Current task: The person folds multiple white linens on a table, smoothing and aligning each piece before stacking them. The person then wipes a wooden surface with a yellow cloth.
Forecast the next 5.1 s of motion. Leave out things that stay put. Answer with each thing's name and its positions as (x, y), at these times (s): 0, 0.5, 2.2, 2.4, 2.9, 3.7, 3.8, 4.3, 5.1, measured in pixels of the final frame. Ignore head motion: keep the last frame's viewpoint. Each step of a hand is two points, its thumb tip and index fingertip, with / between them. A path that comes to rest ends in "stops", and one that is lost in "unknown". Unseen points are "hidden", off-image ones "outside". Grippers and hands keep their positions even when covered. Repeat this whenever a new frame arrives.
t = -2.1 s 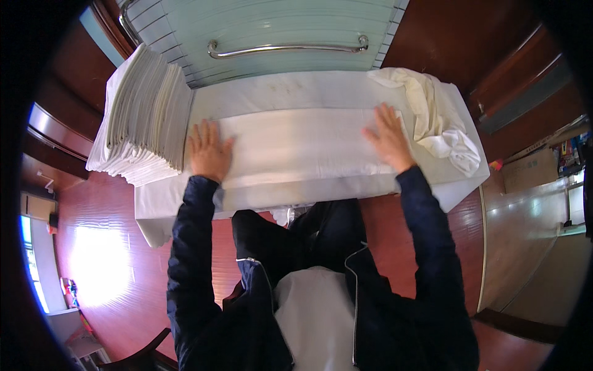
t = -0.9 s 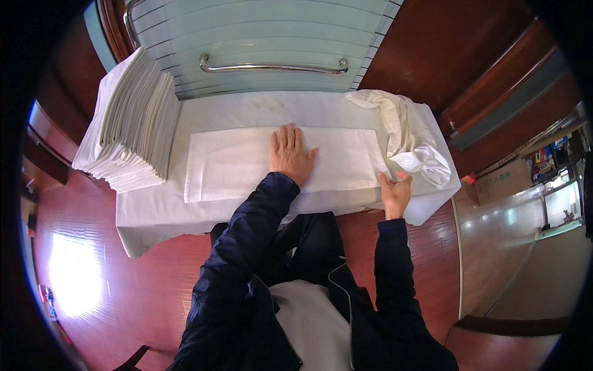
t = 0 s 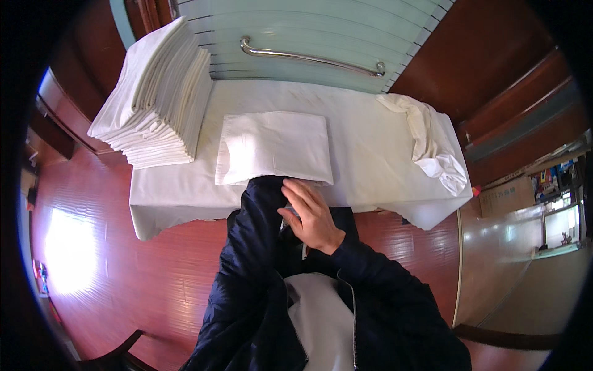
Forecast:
white linen cloth: (276, 147) (278, 148) (281, 146) (276, 145) (278, 145) (278, 152) (277, 149) (280, 129) (135, 79)
left hand: (257, 127)/(278, 119) (217, 139)/(240, 133) (244, 151)/(238, 125) (251, 154)/(241, 130) (222, 168)/(198, 153) (230, 163)/(228, 165) (234, 164)/(232, 168) (240, 145)/(240, 134) (100, 119)/(83, 129)
right hand: (281, 210)/(285, 188) (286, 187)/(297, 169) (303, 157)/(311, 141) (284, 161)/(293, 134) (234, 202)/(238, 171) (331, 133)/(334, 147) (333, 141)/(342, 157) (342, 89)/(344, 89) (173, 23)/(180, 21)

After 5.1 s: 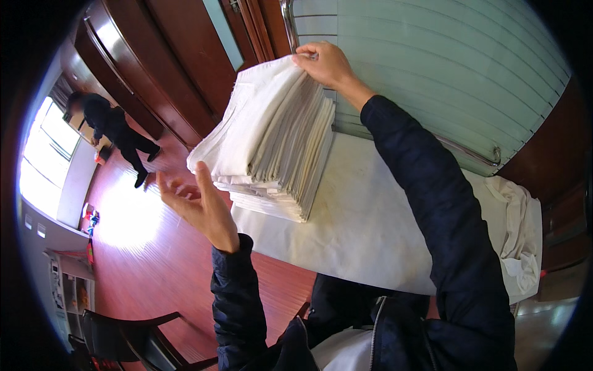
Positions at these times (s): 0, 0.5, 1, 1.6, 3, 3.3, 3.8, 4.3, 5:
white linen cloth: (517, 230) (517, 230) (517, 230) (509, 249) (452, 297) outside (492, 241) (428, 263) (423, 251)
left hand: (204, 163)/(180, 162) (282, 161)/(280, 151) (274, 193)/(259, 178) (425, 293)/(431, 294) (309, 275)/(325, 274) (257, 350)/(268, 332) (320, 37)/(355, 58) (314, 281)/(316, 282) (334, 212)/(327, 204)
right hand: (291, 59)/(298, 56) (303, 67)/(308, 72) (467, 208)/(481, 195) (470, 292)/(478, 287) (521, 340)/(526, 329) unknown

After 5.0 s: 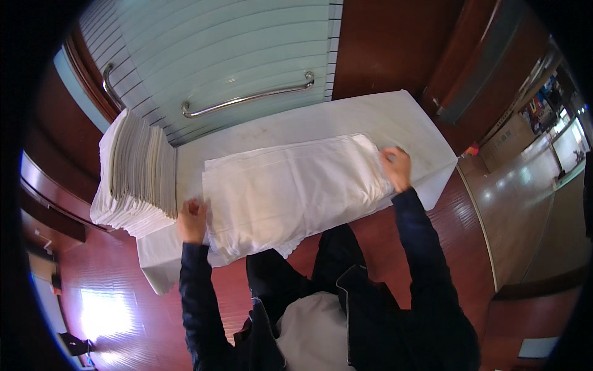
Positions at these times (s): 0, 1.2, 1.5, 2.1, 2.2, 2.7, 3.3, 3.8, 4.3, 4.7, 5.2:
white linen cloth: (296, 193) (297, 193) (295, 193) (293, 191) (294, 191) (306, 221) (314, 279) (311, 267) (295, 202) (293, 191) (295, 192)
left hand: (203, 205)/(197, 202) (209, 180)/(205, 182) (209, 179)/(205, 180) (209, 163)/(207, 165) (200, 161)/(199, 163) (141, 215)/(143, 209) (147, 295)/(141, 286) (189, 308)/(183, 307) (184, 172)/(182, 173) (204, 169)/(202, 166) (217, 166)/(211, 153)
right hand: (381, 154)/(384, 152) (365, 138)/(370, 139) (365, 136)/(370, 141) (364, 133)/(368, 139) (374, 130)/(376, 136) (460, 146)/(459, 145) (485, 183)/(489, 178) (468, 216)/(475, 218) (384, 117)/(390, 113) (360, 129)/(366, 119) (348, 122)/(357, 106)

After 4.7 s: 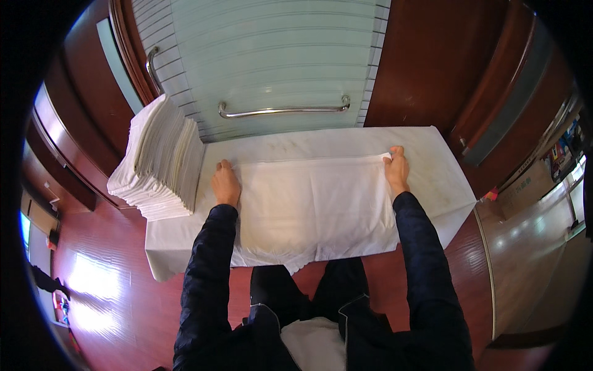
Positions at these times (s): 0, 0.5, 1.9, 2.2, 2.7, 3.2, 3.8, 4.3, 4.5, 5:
white linen cloth: (313, 209) (315, 209) (311, 204) (315, 216) (315, 213) (314, 213) (315, 227) (317, 237) (319, 246) (312, 200)
left hand: (229, 170)/(228, 167) (243, 170)/(240, 157) (220, 245)/(224, 220) (242, 274)/(226, 259) (245, 271)/(243, 267) (241, 268)/(238, 264) (228, 297)/(222, 288) (219, 301)/(217, 294) (218, 306)/(216, 304) (225, 178)/(219, 186)
right hand: (386, 159)/(393, 150) (377, 151)/(387, 136) (407, 220)/(404, 199) (404, 249)/(416, 235) (388, 247)/(388, 247) (393, 248)/(393, 251) (413, 262)/(417, 248) (424, 272)/(422, 263) (424, 284)/(424, 276) (395, 169)/(400, 171)

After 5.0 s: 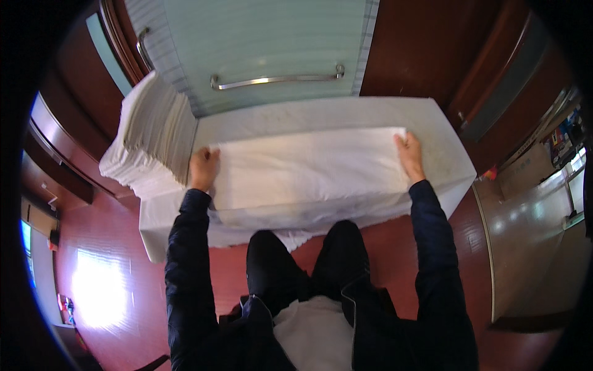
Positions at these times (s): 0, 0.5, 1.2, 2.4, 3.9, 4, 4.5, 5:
white linen cloth: (308, 169) (308, 171) (308, 174) (310, 173) (272, 168) (272, 170) (269, 174) (265, 167)
left hand: (218, 151)/(212, 159) (217, 157)/(211, 160) (218, 185)/(210, 173) (282, 186)/(272, 160) (273, 148)/(291, 144) (269, 150)/(288, 145) (224, 171)/(236, 169) (226, 158)/(233, 152)
right hand: (393, 138)/(398, 140) (392, 147)/(402, 144) (400, 161)/(411, 157) (327, 187)/(333, 164) (247, 235)/(253, 216) (274, 226)/(278, 206) (282, 209)/(289, 195) (279, 180)/(276, 167)

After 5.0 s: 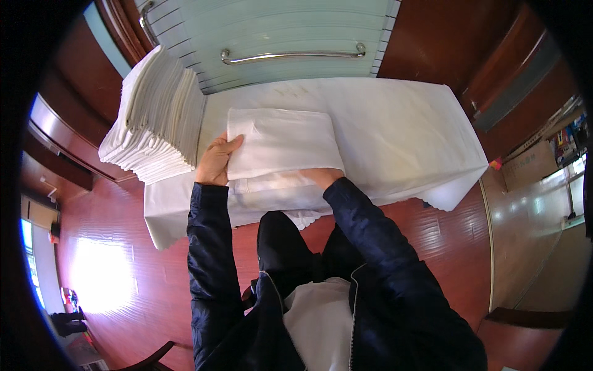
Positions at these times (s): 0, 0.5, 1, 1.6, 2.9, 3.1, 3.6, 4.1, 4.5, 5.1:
white linen cloth: (283, 146) (284, 148) (279, 153) (281, 149) (281, 149) (283, 150) (227, 105) (283, 152) (288, 148) (102, 92)
left hand: (241, 137)/(247, 130) (247, 144)/(252, 133) (235, 153)/(224, 141) (242, 179)/(221, 160) (231, 199)/(228, 185) (227, 194)/(229, 183) (196, 168)/(180, 158) (254, 175)/(253, 177) (254, 163)/(251, 154) (84, 139)/(85, 136)
right hand: (295, 160)/(292, 146) (298, 174)/(303, 160) (334, 174)/(338, 174) (302, 174)/(308, 148) (264, 197)/(261, 169) (248, 205)/(248, 181) (240, 112)/(249, 113) (331, 130)/(338, 140) (330, 95)/(334, 102) (136, 35)/(145, 40)

